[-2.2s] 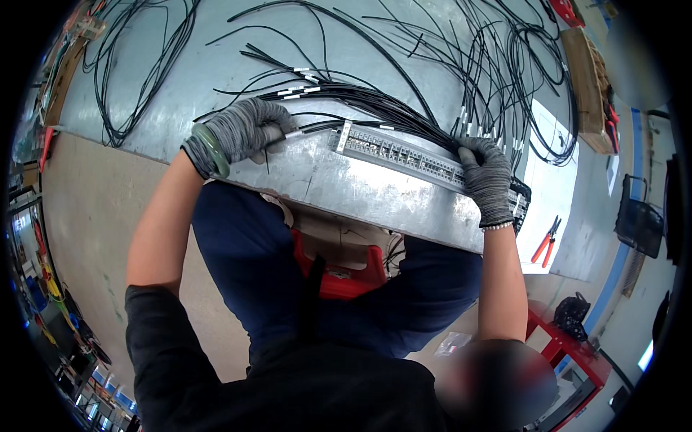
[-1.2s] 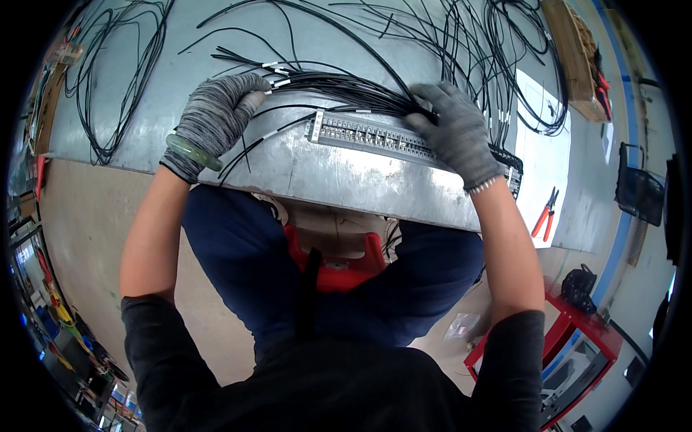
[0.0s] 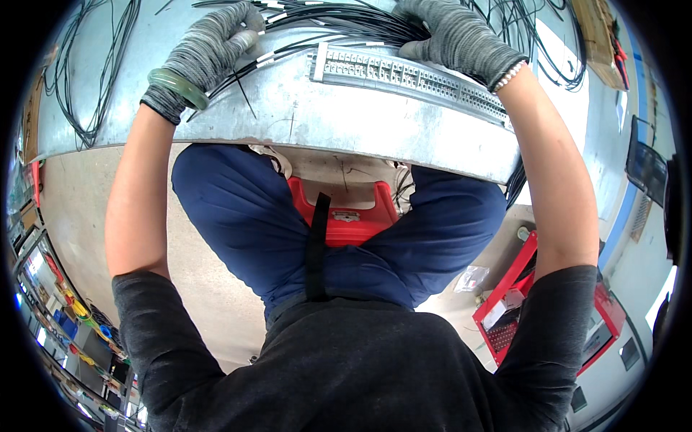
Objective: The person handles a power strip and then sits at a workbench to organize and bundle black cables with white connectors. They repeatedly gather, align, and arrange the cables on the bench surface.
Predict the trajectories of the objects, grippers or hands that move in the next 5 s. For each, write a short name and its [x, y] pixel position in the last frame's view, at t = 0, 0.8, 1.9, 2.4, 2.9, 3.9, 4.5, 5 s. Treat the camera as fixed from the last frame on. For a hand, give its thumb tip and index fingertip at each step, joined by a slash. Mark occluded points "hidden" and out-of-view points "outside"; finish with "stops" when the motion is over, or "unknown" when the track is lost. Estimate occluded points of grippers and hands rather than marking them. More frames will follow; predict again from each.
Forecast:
bundle of black cables with white labels: [373, 22] [384, 24] [394, 34] [389, 27] [390, 26] [385, 18] [376, 17] [393, 30]
left hand: [253, 37]/[255, 31] [252, 47]/[259, 37] [252, 44]/[251, 44] [254, 37]/[255, 36] [255, 28]/[259, 24] [289, 15]/[280, 7] [264, 28]/outside outside
right hand: [410, 45]/[403, 22] [408, 25]/[408, 24] [405, 23]/[403, 20] [408, 21]/[410, 21] [409, 21]/[411, 19] [402, 25]/[396, 23] [400, 13]/[400, 16] [414, 3]/[410, 8]

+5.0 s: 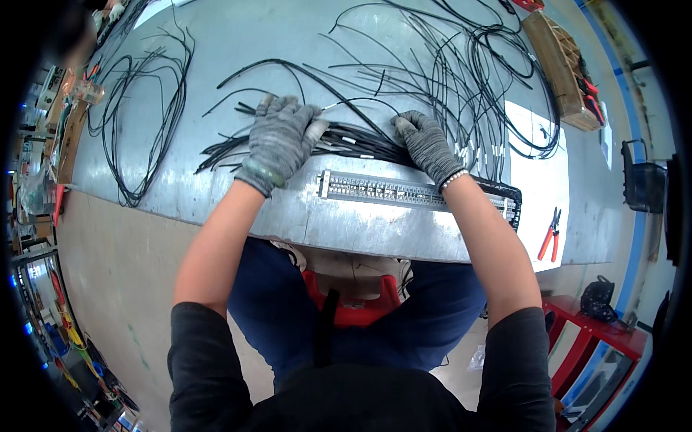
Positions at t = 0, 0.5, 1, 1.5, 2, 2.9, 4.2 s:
bundle of black cables with white labels: [384, 149] [396, 154] [416, 162] [441, 174] [418, 163] [415, 164] [422, 163]
left hand: [320, 124]/[313, 109] [381, 79]/[363, 61] [448, 31]/[442, 41] [446, 134]/[434, 126] [418, 145]/[406, 141] [417, 144]/[409, 140] [405, 168]/[411, 149]
right hand: [400, 122]/[398, 125] [411, 114]/[402, 116] [419, 122]/[424, 107] [568, 68]/[544, 78] [435, 174]/[437, 162] [429, 174]/[435, 163] [430, 170]/[438, 157]

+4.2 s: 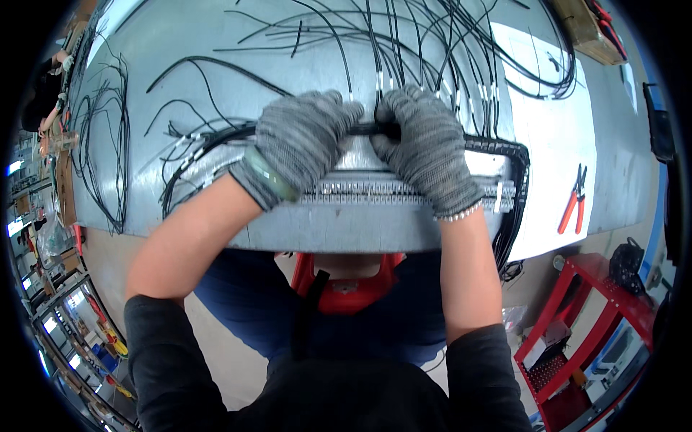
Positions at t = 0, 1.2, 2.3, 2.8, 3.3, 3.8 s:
left hand: [343, 142]/[347, 113] [371, 113]/[365, 108] [354, 134]/[357, 108] [357, 135]/[349, 118] [354, 135]/[347, 118] [347, 127]/[345, 113]

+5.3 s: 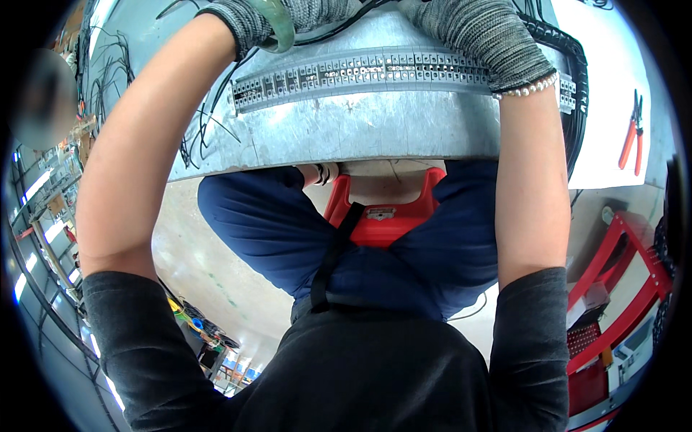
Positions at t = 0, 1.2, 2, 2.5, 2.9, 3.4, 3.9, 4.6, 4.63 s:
bundle of black cables with white labels: [376, 4] outside [389, 4] [398, 4] [393, 8] [392, 7] [399, 13] stops
left hand: [354, 3]/[357, 1] [364, 5]/outside outside outside [372, 27]/[366, 24] [375, 16]/outside [382, 24]/[376, 3] [386, 20]/[373, 12] [387, 20]/[374, 13]
right hand: [415, 1]/outside outside [403, 10]/outside [405, 12]/outside outside outside outside outside outside

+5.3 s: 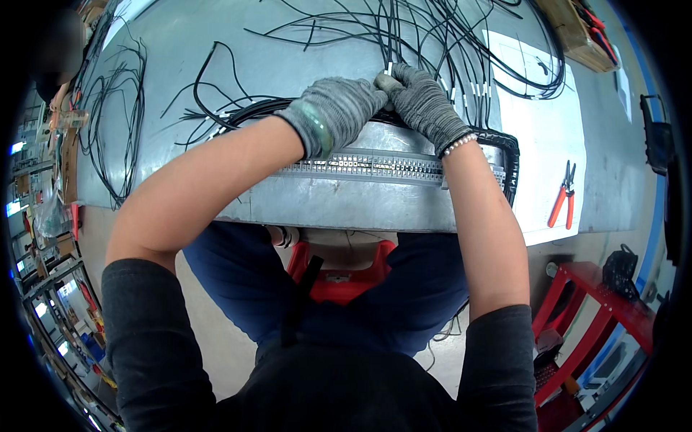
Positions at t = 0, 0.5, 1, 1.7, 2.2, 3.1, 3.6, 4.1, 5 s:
bundle of black cables with white labels: [385, 117] [375, 116] [376, 119] [351, 115] [308, 118] [241, 121] [251, 116] [244, 116] [244, 112]
left hand: [354, 113]/[370, 100] [351, 103]/[361, 102] [365, 104]/[347, 100] outside [210, 147]/[196, 128] [204, 128]/[219, 119] [198, 103]/[214, 106] [200, 105]/[218, 110] [201, 106]/[217, 115]
right hand: [378, 76]/[385, 86] [378, 80]/[380, 86] [389, 90]/[405, 73] [361, 95]/[385, 105] [379, 97]/[390, 97] [223, 93]/[234, 88] [241, 97]/[246, 86] [233, 96]/[241, 91] [230, 90]/[241, 89]

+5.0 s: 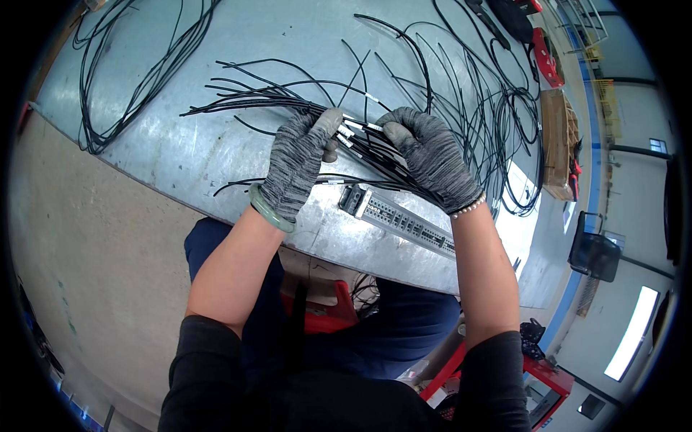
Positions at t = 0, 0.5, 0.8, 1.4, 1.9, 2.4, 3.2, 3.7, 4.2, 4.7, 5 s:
bundle of black cables with white labels: [384, 154] [414, 172] [440, 198] [439, 201] [437, 199] [441, 201] [441, 208] [439, 211] stops
left hand: [338, 111]/[337, 128] [331, 115]/[329, 133] [363, 160]/[354, 166] [426, 199]/[427, 182] [419, 189]/[429, 178] [442, 189]/[439, 178] [423, 198]/[418, 186] [421, 199]/[415, 192] [421, 202]/[414, 197] stops
right hand: [386, 126]/[381, 125] [451, 145]/[451, 131] [470, 215]/[471, 209] [454, 213]/[458, 204] [448, 214]/[453, 203] [448, 210]/[453, 201] [489, 238]/[489, 233] [460, 271]/[487, 242] [463, 258]/[484, 240] stops

